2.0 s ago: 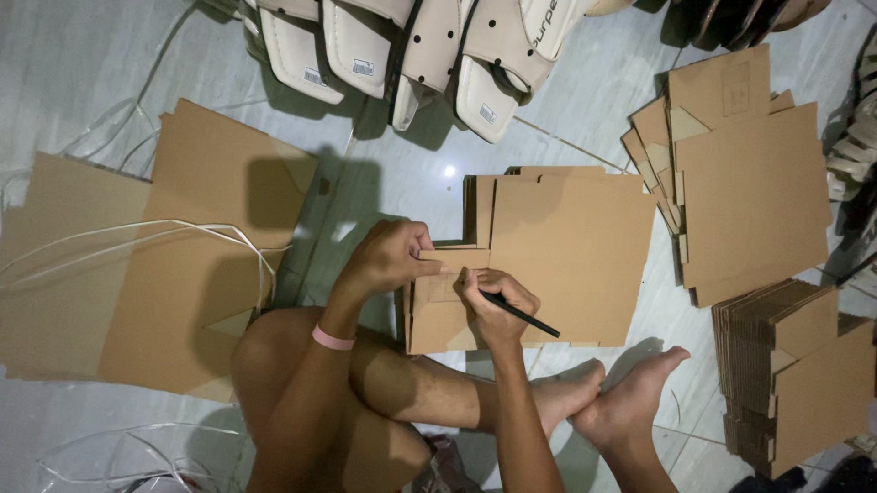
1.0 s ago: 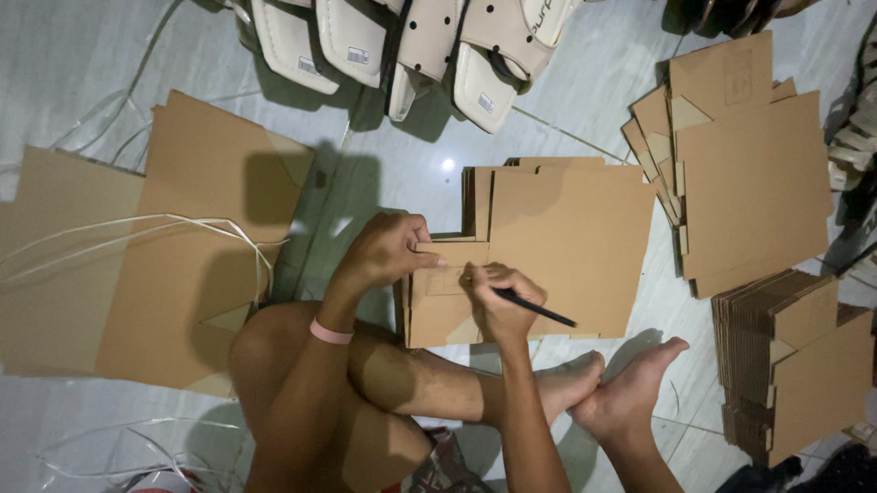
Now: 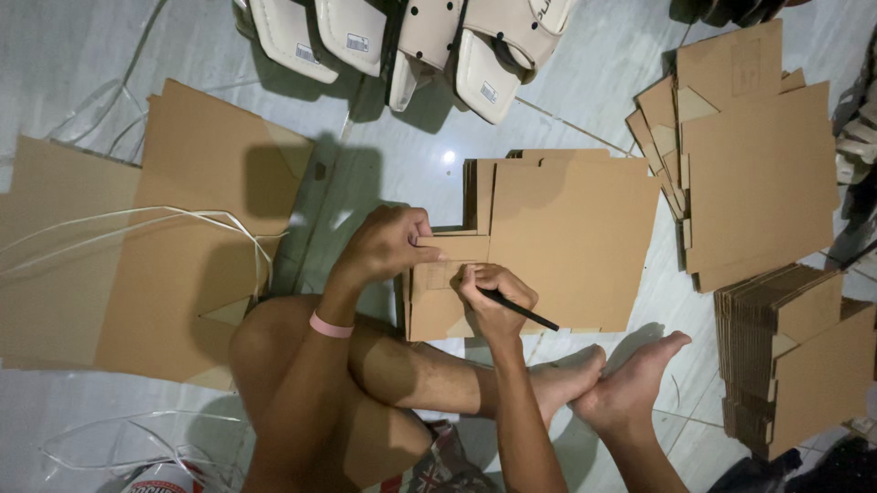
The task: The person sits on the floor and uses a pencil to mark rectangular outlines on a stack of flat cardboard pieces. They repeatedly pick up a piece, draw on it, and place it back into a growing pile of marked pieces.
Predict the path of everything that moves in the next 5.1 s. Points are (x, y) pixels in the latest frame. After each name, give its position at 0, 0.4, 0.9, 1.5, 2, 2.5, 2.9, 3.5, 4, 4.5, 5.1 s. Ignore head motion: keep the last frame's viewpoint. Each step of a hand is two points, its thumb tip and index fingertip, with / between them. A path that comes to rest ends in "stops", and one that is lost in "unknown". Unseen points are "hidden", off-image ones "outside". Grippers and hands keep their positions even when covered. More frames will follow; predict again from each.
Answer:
black pencil: (513, 305) (512, 306) (512, 307) (519, 302) (519, 302) (515, 297) (576, 312) (675, 278) (762, 260) (573, 292) (472, 448)
flat cardboard box blank: (548, 248) (547, 247) (546, 249) (545, 247) (546, 247) (542, 246) (551, 255) (564, 250) (753, 181) (717, 194) (717, 194)
flat cardboard box blank: hidden hidden hidden hidden hidden hidden hidden hidden (539, 262) (469, 323) (376, 480)
stack of flat cardboard blanks: (540, 248) (540, 248) (540, 248) (540, 248) (540, 248) (540, 248) (540, 248) (540, 248) (528, 259) (463, 310) (379, 460)
left hand: (443, 259)/(419, 244) (442, 258)/(419, 244) (439, 257)/(420, 247) (439, 259)/(416, 245) (440, 257)/(419, 242) (436, 256)/(416, 242) (441, 251)/(425, 243) (432, 292)/(429, 266) (454, 293)/(431, 282) (385, 377)/(358, 351) outside
right hand: (466, 269)/(475, 283) (467, 268)/(477, 283) (468, 270)/(478, 287) (471, 266)/(480, 283) (470, 267)/(480, 283) (468, 266)/(478, 282) (564, 299)/(566, 287) (684, 267)/(685, 260) (757, 264)/(751, 259) (567, 295)/(563, 294) (442, 458)/(397, 415)

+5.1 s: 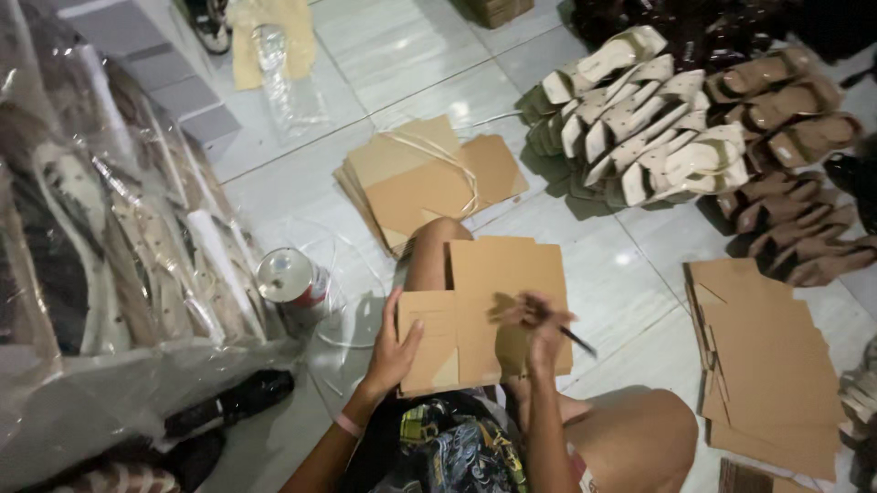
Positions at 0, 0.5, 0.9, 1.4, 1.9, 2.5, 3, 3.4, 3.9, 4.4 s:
black pencil: (565, 330) (499, 333) (504, 323) stops
flat cardboard box blank: (493, 312) (502, 291) (511, 282) (513, 276) (511, 272) stops
stack of flat cardboard blanks: (491, 316) (502, 303) (509, 301) (511, 303) (511, 302) stops
left hand: (418, 325)/(395, 290) (448, 332)/(414, 279) (454, 334)/(419, 275) stops
right hand: (553, 308)/(523, 293) (457, 307)/(466, 310) (463, 301)/(472, 313) stops

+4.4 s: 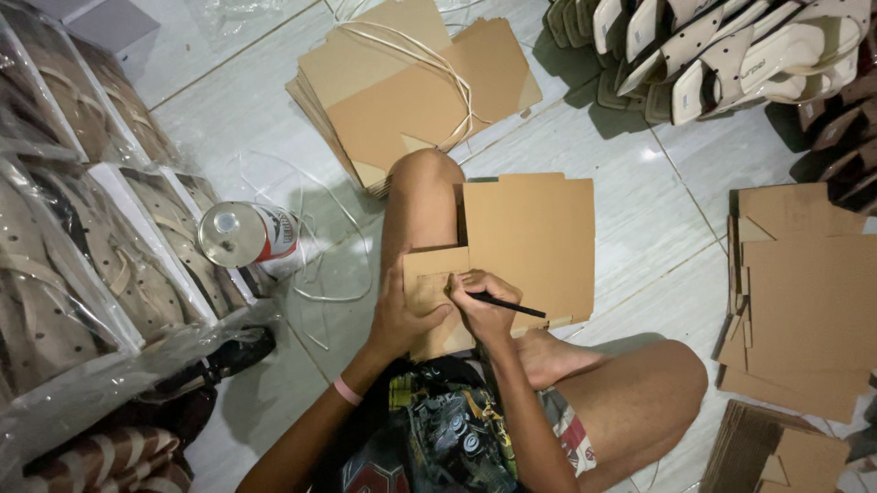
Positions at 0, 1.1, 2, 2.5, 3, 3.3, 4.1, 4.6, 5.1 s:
black pencil: (502, 303) (507, 299) (504, 298) (707, 341) (796, 391) (592, 315) (511, 300) stops
flat cardboard box blank: (511, 256) (507, 259) (505, 260) (602, 263) (809, 303) (800, 299) stops
flat cardboard box blank: hidden hidden hidden hidden (555, 290) (528, 268) (519, 268) stops
stack of flat cardboard blanks: (508, 260) (505, 263) (505, 265) (559, 275) (551, 294) (524, 272) (513, 272) stops
left hand: (447, 310)/(404, 246) (440, 311)/(393, 250) (415, 298)/(397, 262) (498, 269)/(491, 225) (521, 321)/(523, 288) (460, 309)/(420, 261) (454, 312)/(414, 255) stops
right hand: (454, 279)/(464, 293) (456, 276)/(469, 293) (461, 277)/(471, 291) (695, 299)/(682, 293) (827, 391)/(838, 399) (580, 289)/(560, 277) (464, 273)/(474, 288) stops

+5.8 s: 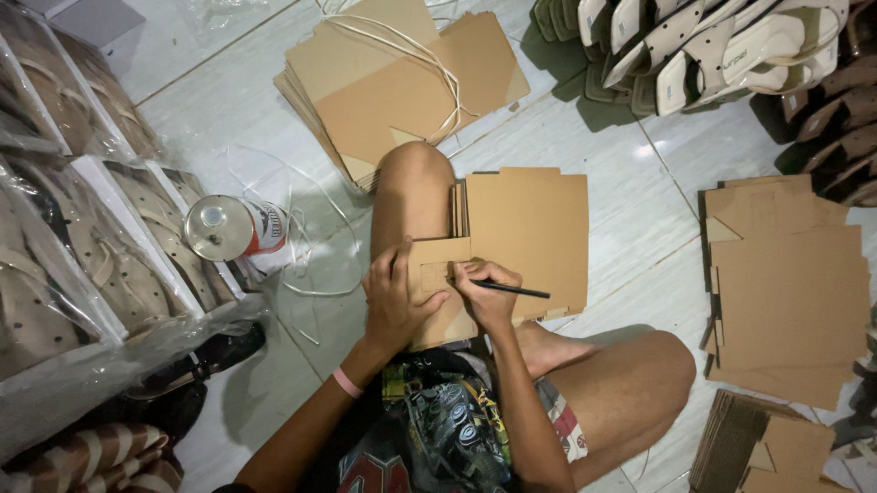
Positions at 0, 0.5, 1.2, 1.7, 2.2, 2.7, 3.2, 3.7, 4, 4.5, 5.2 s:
black pencil: (504, 288) (507, 286) (506, 286) (512, 284) (506, 285) (510, 283) (574, 262) (771, 342) (786, 361) (744, 352) (803, 434)
flat cardboard box blank: (510, 249) (510, 249) (510, 249) (510, 249) (510, 250) (510, 249) (506, 253) (716, 261) (798, 296) (795, 293) (837, 349)
stack of flat cardboard blanks: (504, 253) (504, 253) (504, 253) (504, 253) (503, 254) (503, 253) (500, 260) (504, 268) (512, 267) (501, 268) (511, 274)
left hand: (445, 297)/(406, 241) (446, 297)/(406, 242) (446, 297)/(405, 241) (446, 297)/(405, 242) (445, 298)/(406, 241) (445, 298)/(405, 240) (422, 270)/(418, 234) (427, 273)/(417, 243) (432, 274)/(419, 245) (424, 274)/(413, 249) (431, 281)/(426, 253)
right hand: (455, 265)/(466, 281) (456, 262)/(469, 281) (460, 265)/(474, 282) (461, 264)/(474, 280) (461, 265)/(476, 283) (462, 265)/(476, 281) (585, 245)/(599, 240) (775, 325)/(779, 327) (783, 363)/(786, 371) (747, 347)/(768, 370) (822, 433)/(822, 434)

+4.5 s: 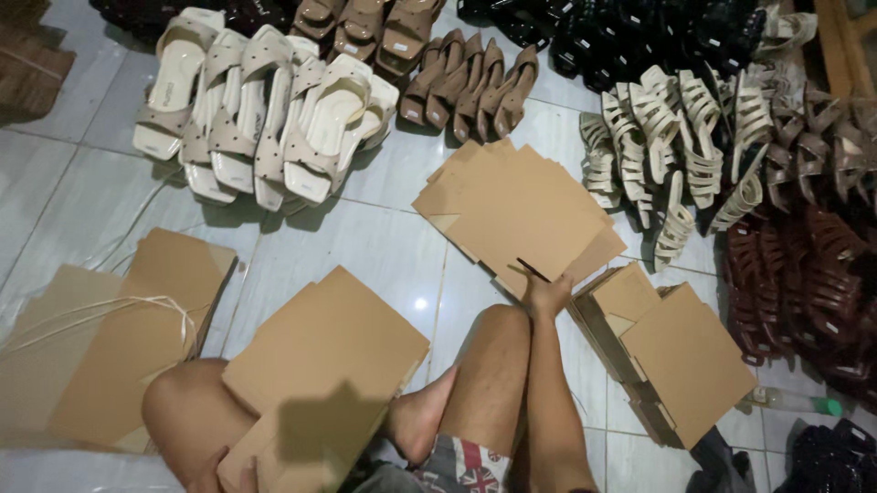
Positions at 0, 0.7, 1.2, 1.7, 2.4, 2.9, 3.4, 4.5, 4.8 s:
black pencil: (534, 271) (599, 295) (327, 395) (307, 408) (301, 412) (302, 407) (300, 417) (311, 401) (310, 405)
flat cardboard box blank: (519, 212) (562, 229) (479, 232) stops
flat cardboard box blank: (323, 373) (333, 369) (248, 399) (218, 425) (218, 421) (221, 418) (223, 416) stops
stack of flat cardboard blanks: (321, 377) (330, 375) (283, 387) (274, 397) (275, 393) stops
left hand: (251, 450)/(221, 439) (258, 451)/(233, 434) (227, 490)/(185, 451) (229, 485)/(183, 453) (233, 484)/(190, 451) stops
right hand: (531, 267)/(556, 269) (606, 285)/(607, 285) (296, 404)/(289, 406) (251, 425)/(272, 426) (250, 427)/(271, 429) (251, 424)/(271, 427) (251, 435)/(269, 441) (258, 425)/(282, 427) (260, 426)/(282, 429)

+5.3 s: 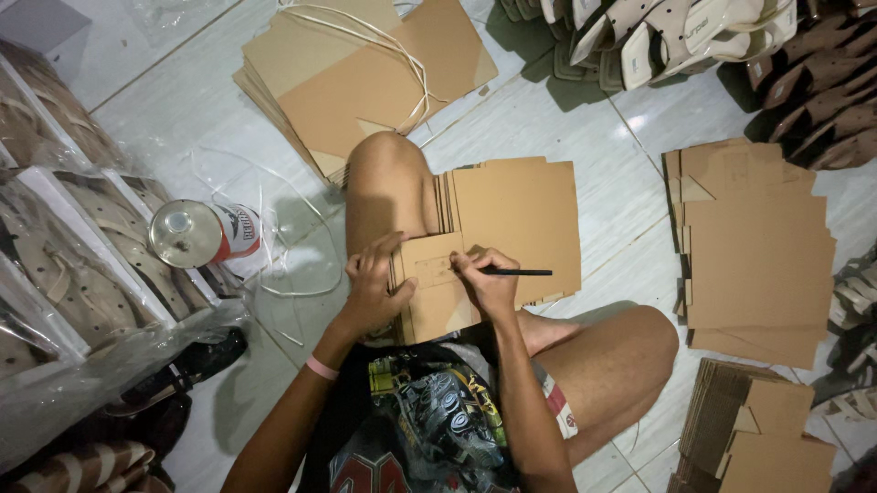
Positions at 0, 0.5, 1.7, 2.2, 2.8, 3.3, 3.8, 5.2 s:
black pencil: (508, 271) (505, 270) (567, 243) (784, 312) (498, 275) (493, 278) stops
flat cardboard box blank: (497, 240) (498, 239) (517, 240) (761, 221) (754, 243) stops
left hand: (413, 284)/(402, 235) (417, 291)/(406, 236) (430, 273)/(418, 228) (440, 282)/(429, 229) (415, 297)/(406, 231) (413, 294)/(406, 238) stops
right hand: (457, 256)/(469, 273) (456, 257)/(471, 273) (571, 231)/(589, 242) (796, 287)/(786, 289) (463, 265)/(462, 256) (444, 255)/(459, 269) (445, 253)/(455, 268) (443, 263)/(456, 276)

